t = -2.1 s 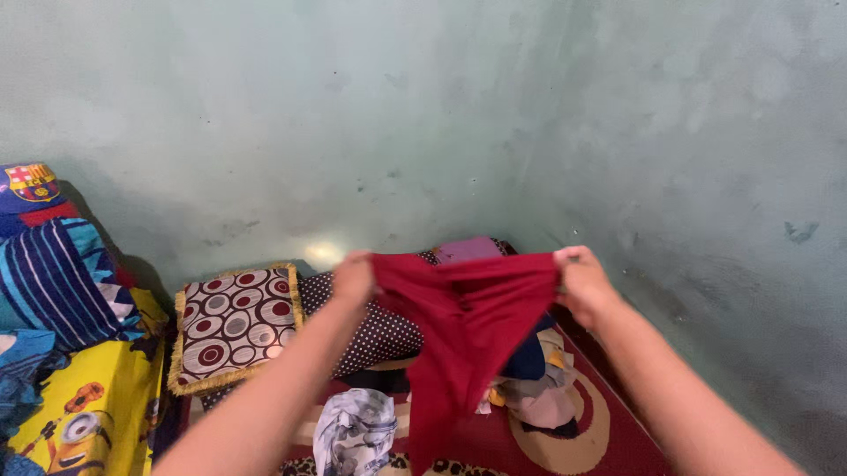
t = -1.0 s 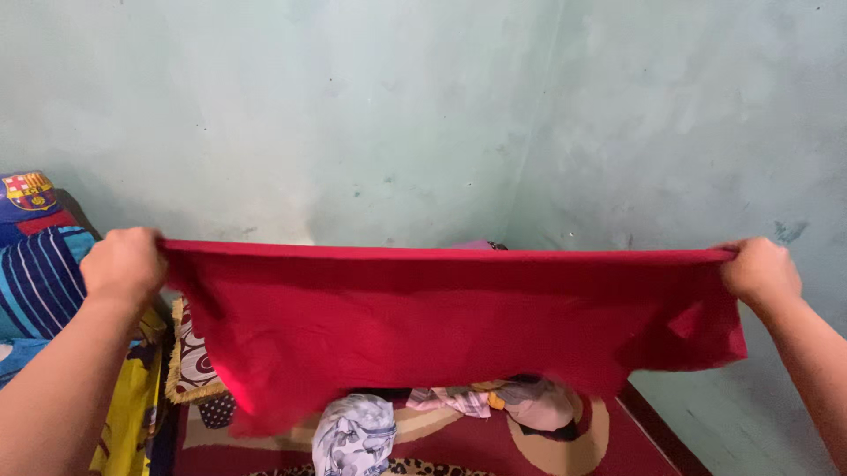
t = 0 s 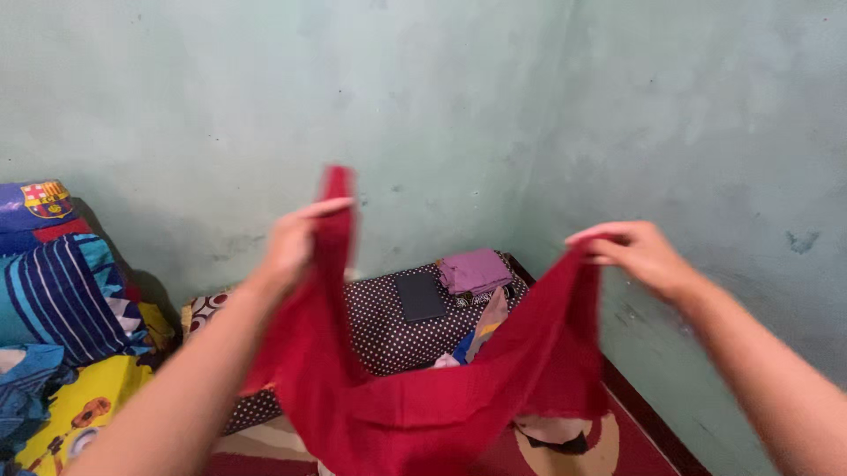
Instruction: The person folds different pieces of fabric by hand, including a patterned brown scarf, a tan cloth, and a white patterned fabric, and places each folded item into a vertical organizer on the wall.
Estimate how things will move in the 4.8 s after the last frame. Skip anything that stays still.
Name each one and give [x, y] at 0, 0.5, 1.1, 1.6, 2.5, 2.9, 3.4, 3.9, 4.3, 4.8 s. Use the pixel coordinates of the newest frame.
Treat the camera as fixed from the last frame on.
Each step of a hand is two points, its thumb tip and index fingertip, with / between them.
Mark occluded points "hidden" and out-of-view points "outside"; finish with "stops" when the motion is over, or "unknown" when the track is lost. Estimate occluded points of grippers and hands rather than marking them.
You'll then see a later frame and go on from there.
red scarf: [430, 416] [462, 346] [476, 328] [471, 306] [476, 358] [455, 317] [422, 303] [432, 319] [428, 340] [415, 323]
left hand: [315, 222]/[340, 207] [471, 231]/[497, 204] [345, 320]/[347, 310] [309, 269]/[313, 251] [303, 269]/[320, 266] [278, 232]/[275, 225] [259, 246]/[257, 231] [181, 246]/[207, 245] [338, 264]/[354, 260] [405, 205]/[413, 204]
right hand: [594, 242]/[576, 243] [510, 211]/[499, 215] [585, 189]/[582, 185] [660, 208]/[663, 214] [665, 218]/[664, 220] [653, 209]/[650, 209] [603, 239]/[604, 223] [645, 224]/[638, 223] [502, 257]/[477, 254] [426, 211]/[417, 219]

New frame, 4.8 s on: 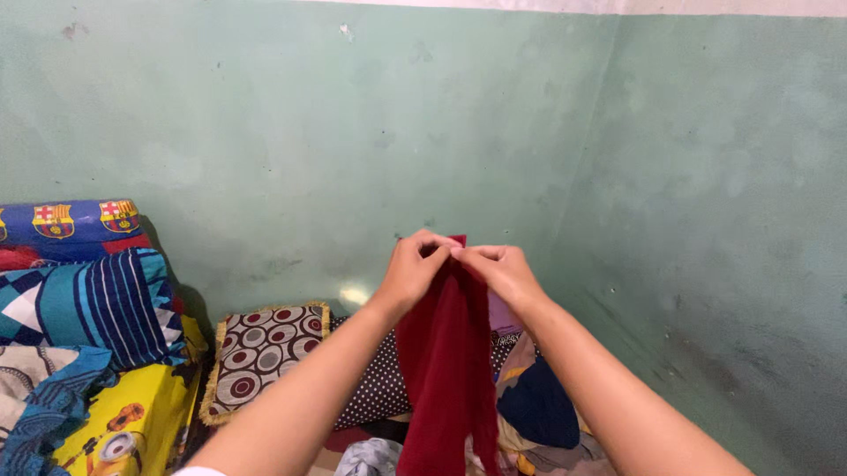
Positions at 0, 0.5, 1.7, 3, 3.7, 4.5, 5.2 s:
red scarf: [447, 364] [466, 316] [424, 296] [427, 320] [446, 305] [451, 299] [429, 334]
left hand: [447, 246]/[454, 245] [414, 274]/[404, 267] [372, 187]/[355, 186] [409, 178]/[401, 177] [433, 173]/[416, 162] [446, 143]/[454, 151] [445, 178]/[455, 178]
right hand: [466, 253]/[456, 260] [500, 199]/[502, 206] [529, 205]/[537, 203] [461, 261]/[440, 265] [484, 176]/[482, 143] [477, 165]/[469, 144] [465, 205]/[459, 192]

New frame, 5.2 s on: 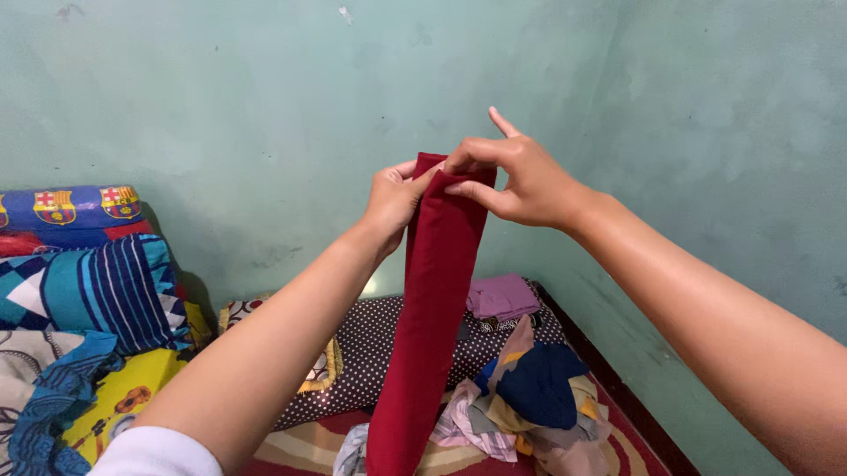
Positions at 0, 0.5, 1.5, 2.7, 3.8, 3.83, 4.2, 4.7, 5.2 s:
red scarf: [426, 317] [469, 313] [460, 258] outside hidden hidden hidden hidden hidden
left hand: [441, 166]/[451, 165] [431, 162]/[457, 169] [457, 415]/[462, 406] outside unknown
right hand: [459, 190]/[454, 177] [456, 172]/[459, 156] [451, 111]/[448, 112] outside unknown

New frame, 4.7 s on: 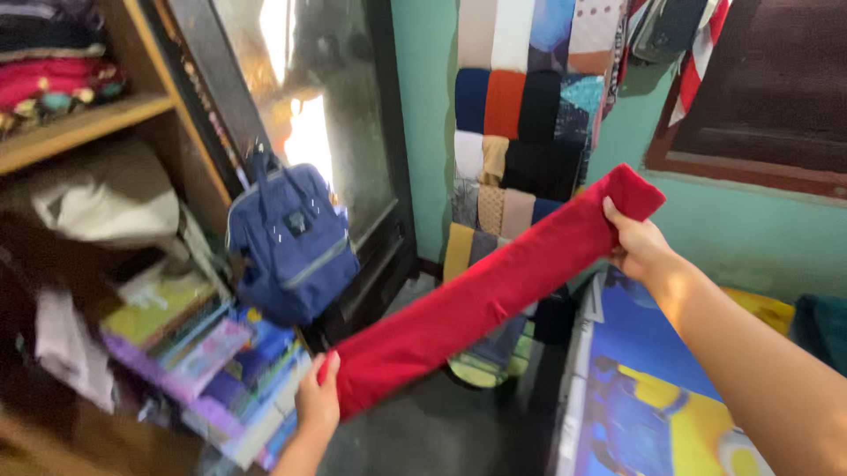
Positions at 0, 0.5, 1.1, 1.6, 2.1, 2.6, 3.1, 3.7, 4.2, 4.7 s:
red scarf: [487, 294] [492, 265] [513, 172] [530, 201] [520, 220] [519, 251] [510, 225] [512, 220] [515, 238] [519, 239]
left hand: [335, 357]/[325, 357] [397, 374]/[399, 371] [520, 261]/[515, 241] [533, 260]/[533, 256] [530, 255]/[530, 254] [527, 248]/[530, 248] [523, 236]/[525, 244] [523, 235]/[521, 233] [528, 246]/[521, 240] [509, 294]/[511, 275]
right hand: [607, 201]/[603, 204] [586, 185]/[585, 200] [538, 163]/[536, 170] [549, 194]/[548, 194] [534, 219]/[533, 211] [535, 248]/[541, 252] [531, 232]/[534, 232] [534, 234]/[534, 228] [530, 240]/[530, 243] [523, 273]/[532, 271]

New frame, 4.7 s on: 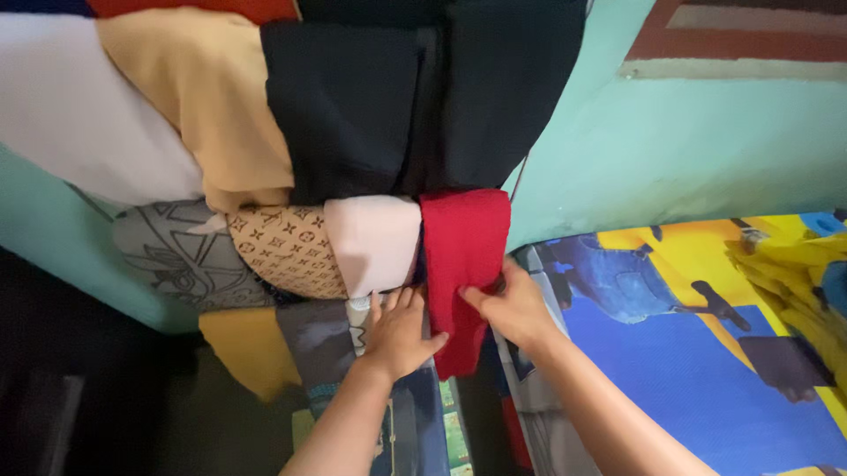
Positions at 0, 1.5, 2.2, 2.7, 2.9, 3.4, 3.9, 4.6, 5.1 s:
red scarf: [463, 264] [409, 179] [495, 245] [495, 245] [495, 245] hidden hidden hidden hidden
left hand: [443, 334]/[423, 282] [406, 290]/[407, 275] [354, 227]/[341, 214] outside/[699, 352] outside unknown
right hand: [465, 291]/[476, 270] [402, 171]/[425, 167] [468, 314]/[469, 252] outside unknown

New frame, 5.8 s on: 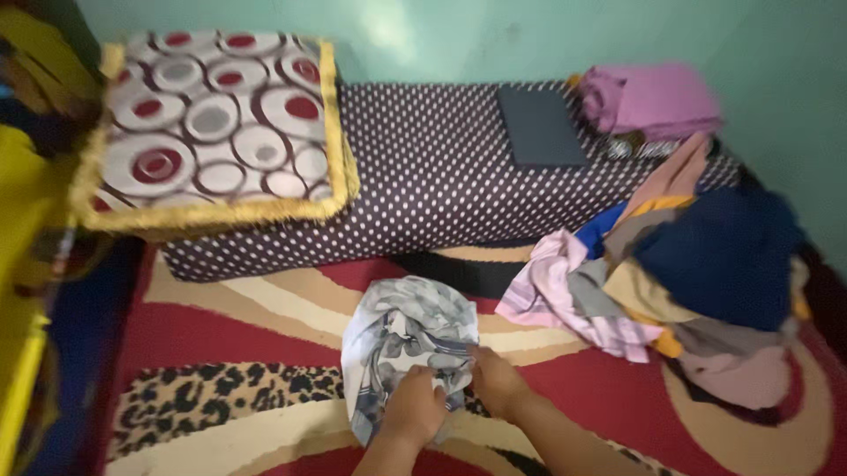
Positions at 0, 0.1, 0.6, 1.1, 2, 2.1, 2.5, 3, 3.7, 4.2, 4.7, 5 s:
white and grey floral scarf: [408, 350] [412, 351] [408, 382] hidden hidden hidden hidden hidden hidden hidden hidden hidden
left hand: [439, 388]/[433, 374] [434, 379]/[432, 362] [456, 347]/[454, 328] unknown
right hand: [477, 371]/[468, 349] [474, 360]/[467, 331] [472, 336]/[467, 332] unknown

